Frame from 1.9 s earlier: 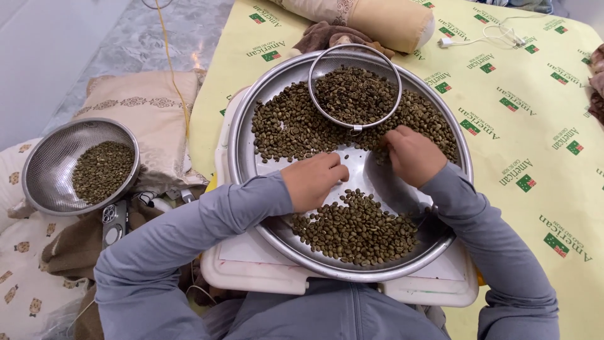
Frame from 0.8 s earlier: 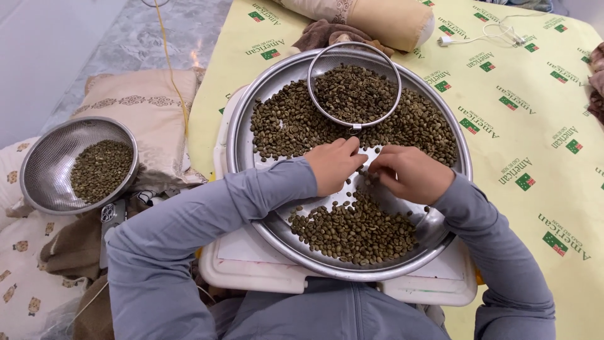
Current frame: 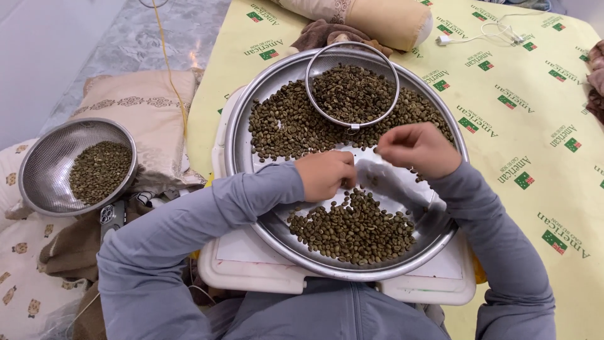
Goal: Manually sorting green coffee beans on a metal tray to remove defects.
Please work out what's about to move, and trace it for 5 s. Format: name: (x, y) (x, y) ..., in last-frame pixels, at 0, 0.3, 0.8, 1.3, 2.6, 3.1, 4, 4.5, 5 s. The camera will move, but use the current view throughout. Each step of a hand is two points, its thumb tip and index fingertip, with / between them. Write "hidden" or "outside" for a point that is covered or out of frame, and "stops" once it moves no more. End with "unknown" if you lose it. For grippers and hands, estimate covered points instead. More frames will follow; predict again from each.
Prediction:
left hand: (343, 173)/(350, 184) (347, 189)/(358, 200) (358, 197)/(359, 196) (363, 191)/(365, 191) (341, 95)/(341, 87) (277, 110)/(281, 102) (300, 112)/(300, 105) (372, 140)/(377, 130) (328, 159)/(328, 157)
right hand: (384, 156)/(381, 155) (400, 134)/(394, 139) (401, 132)/(389, 130) (372, 171)/(372, 168) (361, 162)/(370, 167) (332, 87)/(337, 85) (296, 156)/(306, 149) (346, 154)/(348, 146) (360, 164)/(358, 160)

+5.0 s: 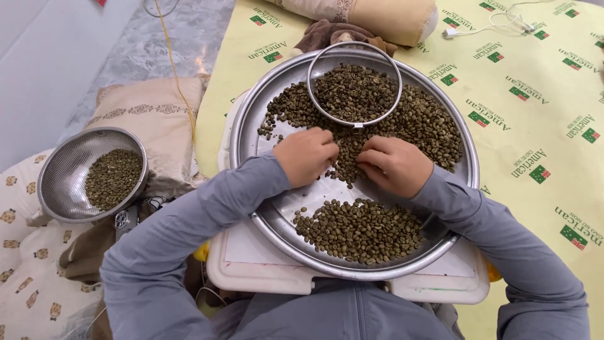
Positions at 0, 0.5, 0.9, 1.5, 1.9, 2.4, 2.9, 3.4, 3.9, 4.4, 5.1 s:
left hand: (330, 157)/(330, 156) (302, 180)/(304, 175) (314, 206)/(316, 197) (312, 168)/(314, 166) (317, 176)/(318, 171) (320, 173)/(316, 171) (271, 188)/(269, 191) (270, 190)/(272, 189) (266, 191)/(271, 188) (299, 174)/(303, 175) (288, 144)/(294, 142)
right hand: (362, 162)/(360, 157) (337, 167)/(336, 167) (343, 166)/(339, 162) (340, 163)/(331, 162) (331, 172)/(328, 167) (332, 172)/(330, 168) (344, 150)/(339, 152) (335, 167)/(328, 169) (325, 181)/(325, 177) (346, 160)/(338, 161) (331, 170)/(327, 164)

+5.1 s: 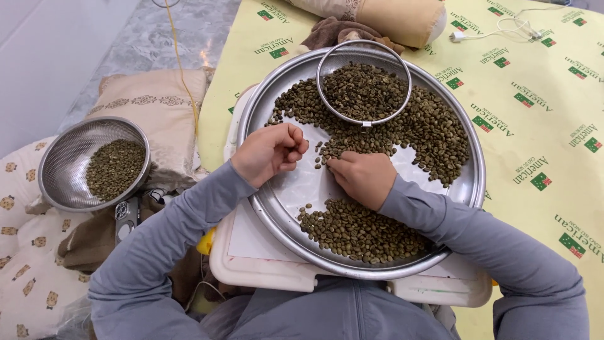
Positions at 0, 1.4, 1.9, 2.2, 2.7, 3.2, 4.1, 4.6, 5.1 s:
left hand: (293, 140)/(300, 139) (313, 137)/(310, 137) (278, 117)/(291, 123) (276, 118)/(287, 120) (274, 129)/(276, 131) (277, 107)/(274, 107) (279, 139)/(280, 140) (283, 127)/(281, 126) (279, 116)/(289, 122)
right hand: (335, 168)/(331, 162) (343, 153)/(333, 149) (305, 141)/(300, 133) (300, 143)/(301, 135) (305, 126)/(302, 134) (302, 137)/(294, 134) (312, 131)/(305, 133) (312, 132)/(302, 134) (311, 132)/(304, 127)

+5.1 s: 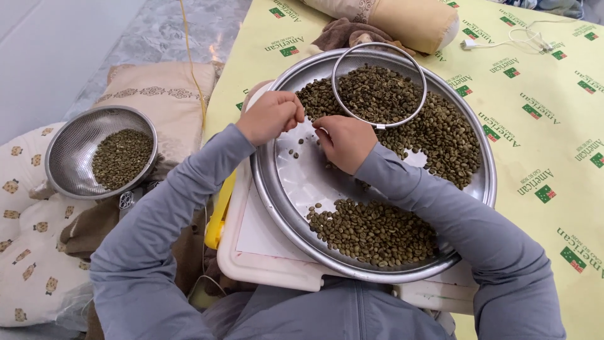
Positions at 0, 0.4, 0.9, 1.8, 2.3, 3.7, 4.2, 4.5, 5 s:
left hand: (292, 113)/(301, 120) (297, 132)/(299, 133) (302, 137)/(302, 136) (298, 122)/(302, 129) (208, 135)/(217, 141) (248, 49)/(242, 34) (112, 192)/(87, 201) (81, 205)/(76, 208) (157, 207)/(122, 214)
right hand: (323, 131)/(315, 126) (315, 138)/(317, 131) (342, 124)/(331, 122) (339, 132)/(334, 123) (331, 137)/(331, 131) (409, 74)/(411, 54) (430, 93)/(435, 79) (431, 95)/(438, 80) (435, 97)/(441, 83)

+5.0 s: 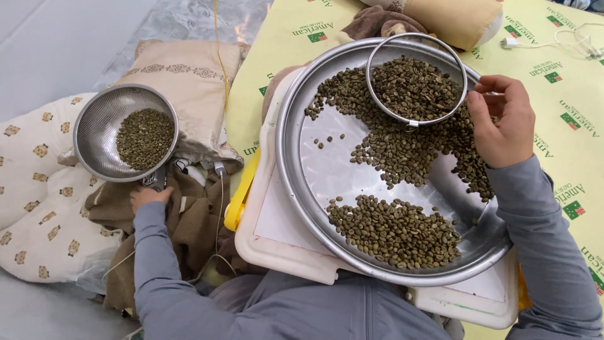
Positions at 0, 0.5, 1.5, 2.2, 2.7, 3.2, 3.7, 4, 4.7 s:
smartphone in a dark case: (154, 184) (125, 232) (220, 201) hidden hidden hidden hidden hidden hidden
left hand: (174, 187)/(140, 191) (127, 224)/(140, 219) (228, 174)/(232, 187) (200, 127)/(196, 124) (308, 99)/(308, 95) (308, 103)/(309, 109) (318, 99)/(316, 101) (319, 99)/(314, 101) (310, 109)/(306, 117)
right hand: (473, 98)/(482, 83) (469, 99)/(481, 83) (461, 94)/(471, 79) (417, 133)/(414, 124) (347, 111)/(343, 110) (326, 113)/(329, 111) (323, 114)/(331, 111) (331, 108)/(337, 107) (353, 102)/(347, 101)

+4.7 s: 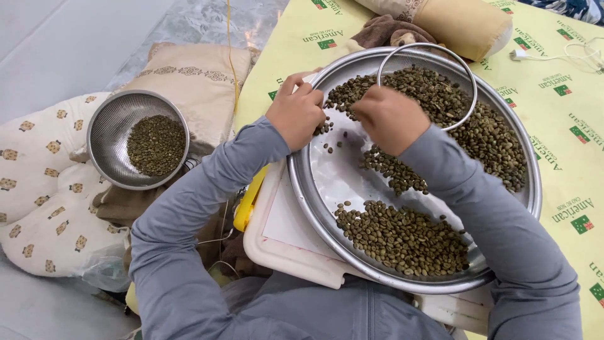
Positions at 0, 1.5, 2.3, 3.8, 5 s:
left hand: (321, 115)/(317, 123) (327, 103)/(338, 110) (338, 112)/(338, 114) (362, 149)/(363, 153) (365, 155)/(374, 154)
right hand: (364, 111)/(358, 109) (351, 147)/(356, 141) (370, 129)/(367, 125) (379, 133)/(373, 131) (439, 123)/(426, 121)

